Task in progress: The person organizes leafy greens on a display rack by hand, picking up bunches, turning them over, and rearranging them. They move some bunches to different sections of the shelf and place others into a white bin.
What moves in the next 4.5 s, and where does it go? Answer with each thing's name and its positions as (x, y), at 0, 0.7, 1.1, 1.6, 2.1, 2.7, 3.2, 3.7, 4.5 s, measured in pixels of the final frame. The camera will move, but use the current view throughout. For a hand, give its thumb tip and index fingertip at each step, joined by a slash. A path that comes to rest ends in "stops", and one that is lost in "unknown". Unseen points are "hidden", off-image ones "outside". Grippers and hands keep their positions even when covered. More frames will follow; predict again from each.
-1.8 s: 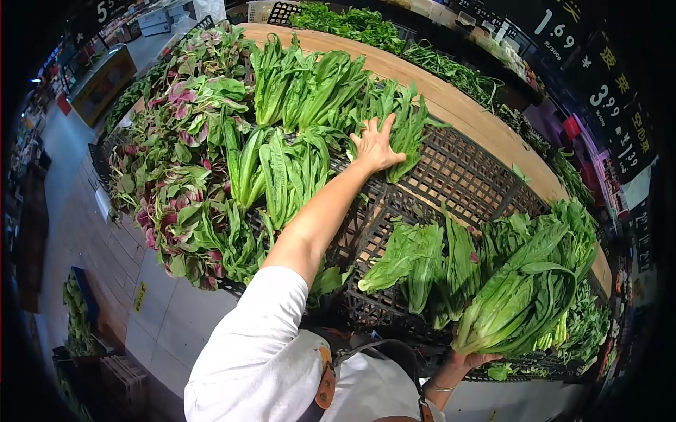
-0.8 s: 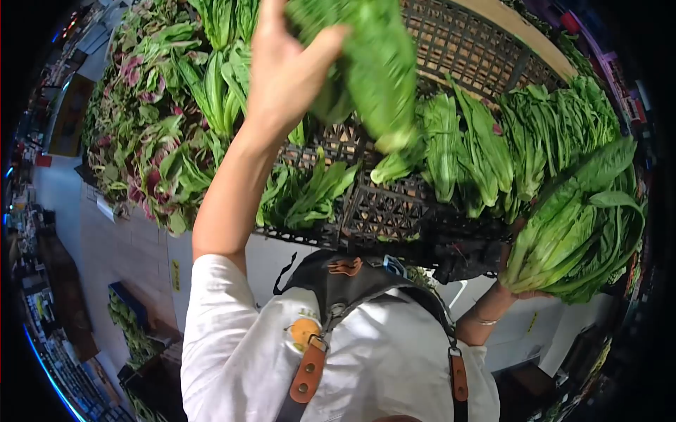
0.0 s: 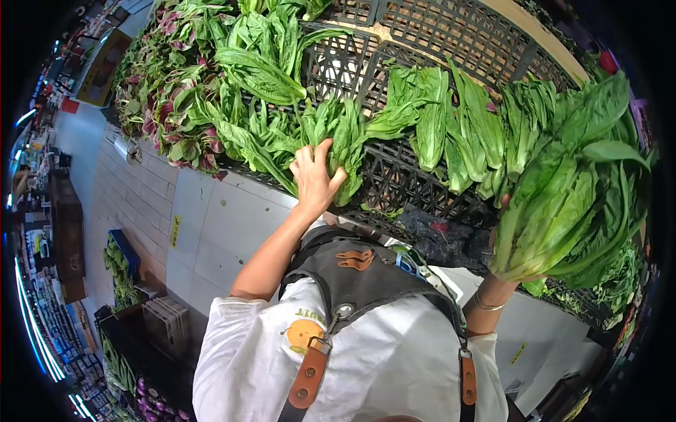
large bunch of long-leaf lettuce: (560, 195) (477, 95) (423, 51) (498, 134) (494, 128) (486, 123) (485, 116) (489, 108) (475, 98)
leafy green lettuce head: (338, 142) (343, 140) (329, 155) stops
lettuce head with splayed leaves: outside outside outside outside outside (174, 104) (162, 163) (254, 137) (275, 152)
left hand: (339, 171)/(328, 142) (332, 190)/(329, 153) (287, 50)/(279, 31) outside outside (145, 122)/(151, 108) (147, 195)/(142, 184) (246, 163)/(242, 156) (298, 12)/outside
right hand: (550, 267)/(540, 199) (505, 177)/(484, 127) (450, 119)/(431, 84) (493, 231)/(488, 167) (494, 224)/(488, 163) (496, 214)/(487, 160) (506, 205)/(488, 149) (510, 213)/(490, 151) (490, 194)/(471, 139)

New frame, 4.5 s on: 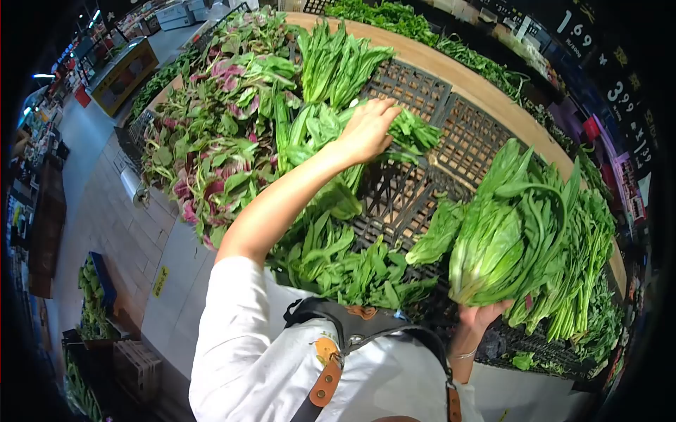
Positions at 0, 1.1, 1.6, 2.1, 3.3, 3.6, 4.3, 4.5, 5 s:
large bunch of long-leaf lettuce: (505, 237) (404, 83) (411, 89) (404, 86) (397, 71) (352, 34) (417, 64) (408, 82) (405, 88)
bunch of pale-stemmed lettuce: (333, 65) (333, 65) (333, 65) (323, 61) (335, 60) (284, 33) (302, 57) (302, 57) (308, 55)
left hand: (388, 136)/(398, 108) (370, 82)/(346, 62) (366, 93)/(342, 66) (331, 71)/(296, 57) (333, 58)/(336, 61) (286, 38)/(285, 33) (423, 75)/(391, 46) (412, 97)/(380, 68) (307, 72)/(277, 53)
right hand: (508, 303)/(496, 266) (406, 101)/(401, 100) (402, 111)/(400, 116) (392, 104)/(387, 110) (383, 94)/(384, 91) (346, 64)/(341, 59) (420, 78)/(405, 76) (420, 97)/(409, 96) (382, 99)/(419, 108)

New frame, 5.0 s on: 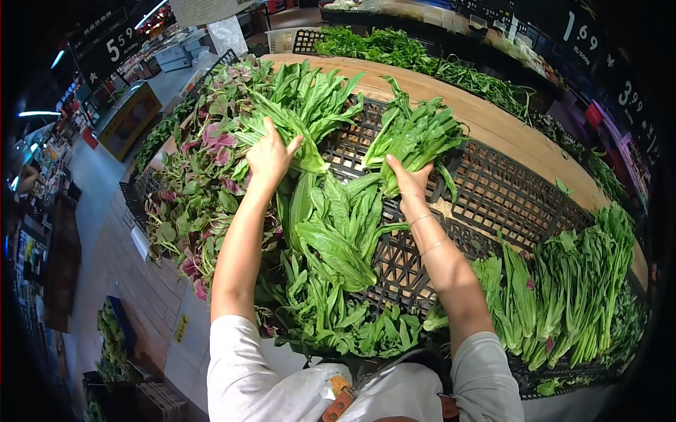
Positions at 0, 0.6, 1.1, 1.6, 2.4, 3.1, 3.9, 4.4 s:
large bunch of long-leaf lettuce: (412, 139) (403, 135) (413, 144) (411, 138) (402, 125) (404, 123) (413, 138) (410, 144)
bunch of pale-stemmed lettuce: (299, 116) (298, 105) (317, 112) (322, 118) stops
left hand: (301, 136)/(265, 118) (309, 140)/(280, 109) (355, 152)/(356, 114) (297, 121)/(270, 101) (306, 122)/(298, 121) (392, 167)/(395, 116) (402, 178)/(392, 130) (356, 159)/(344, 122)
right hand: (387, 158)/(428, 158) (393, 157)/(418, 137) (395, 160)/(416, 146) (388, 160)/(410, 140) (388, 131)/(403, 113) (396, 140)/(399, 135) (446, 138)/(454, 120) (377, 256)/(388, 226)

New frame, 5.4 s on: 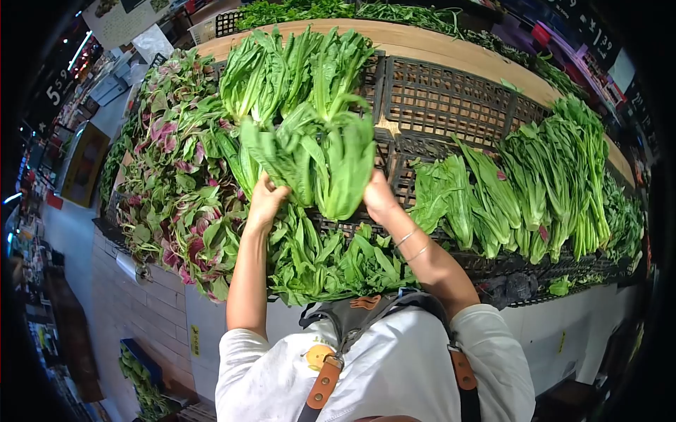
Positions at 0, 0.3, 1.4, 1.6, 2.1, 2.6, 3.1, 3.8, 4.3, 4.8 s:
leafy green lettuce head: (368, 264) (368, 264) (368, 264) (368, 264) (393, 248) (378, 261) (378, 261) hidden hidden hidden
broad-leaved lettuce head: (346, 169) (374, 168) (320, 171) stops
long-leaf lettuce head: (287, 158) (279, 162) (275, 161) (266, 158) (203, 218) (191, 283) (253, 303) (319, 259) (340, 260) (331, 259)
fan-shaped lettuce head: hidden hidden hidden hidden hidden hidden hidden (551, 207) (551, 207) (569, 185)
left hand: (288, 188)/(282, 169) (284, 185)/(280, 169) (290, 184)/(272, 171) (278, 179)/(256, 164) (185, 234)/(182, 211) (191, 311)/(186, 282) (270, 332)/(250, 302) (347, 295)/(329, 285) (347, 290)/(331, 281) (346, 294)/(332, 289)
right hand: (353, 169)/(345, 164) (381, 162)/(360, 160) (332, 176)/(343, 168) (355, 219)/(349, 189) (359, 292)/(355, 287) (324, 305)/(324, 301) (348, 283)/(352, 281) (427, 274)/(432, 254) (463, 241)/(479, 216) (558, 213)/(573, 197)

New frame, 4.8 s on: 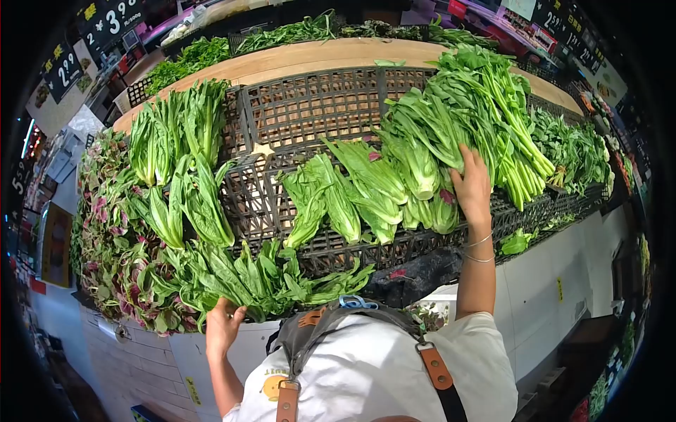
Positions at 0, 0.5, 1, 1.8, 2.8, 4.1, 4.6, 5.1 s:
fan-shaped lettuce head: (438, 132) (390, 121) (282, 131) (227, 109) (226, 117) stops
ruffled lettuce head: (414, 164) (414, 164) (414, 164) (414, 164) (337, 124) (271, 109) stops
slender lettuce head: hidden hidden (435, 137) (435, 137) (435, 137) (452, 142) (347, 184) (222, 196)
left hand: (244, 309)/(233, 307) (299, 241)/(297, 209) (280, 158)/(251, 138) (243, 137)/(209, 126) (367, 146)/(359, 132) (333, 168)/(330, 152) (363, 203)/(368, 193) (242, 222)/(225, 219)
right hand: (454, 169)/(467, 144) (430, 162)/(408, 154) (306, 188)/(302, 165) (425, 184)/(434, 163) (365, 202)/(383, 156) (472, 168)/(464, 162) (395, 219)/(390, 193) (387, 222)/(382, 196)

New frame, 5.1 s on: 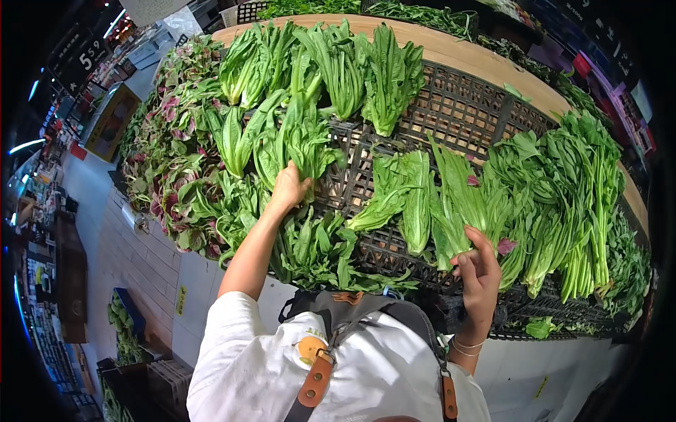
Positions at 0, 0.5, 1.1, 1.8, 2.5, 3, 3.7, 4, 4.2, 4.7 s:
small lettuce head: (509, 232) (509, 232) (509, 232) (509, 232) (516, 190) (527, 49) (439, 95) (442, 95) (452, 100) (452, 100)
smooth light-green lettuce head: (417, 206) (417, 206) (417, 206) (417, 206) (417, 206) (416, 197) (354, 159) (358, 62) (381, 76) (370, 84)
left hand: (313, 180)/(297, 169) (272, 163)/(249, 156) (269, 165)/(258, 160) (265, 150)/(241, 128) (399, 242)/(398, 224) (420, 239)/(404, 216) (373, 236)/(371, 188) (371, 113)/(357, 84) (376, 119)/(356, 90) (393, 234)/(404, 187)
right hand: (461, 258)/(470, 231) (458, 256)/(465, 231) (457, 260)/(464, 235) (451, 248)/(469, 233) (524, 232)/(517, 227) (550, 93)/(538, 83) (442, 133)/(445, 129) (444, 130)/(455, 125) (465, 123)/(478, 115) (459, 245)/(471, 213)

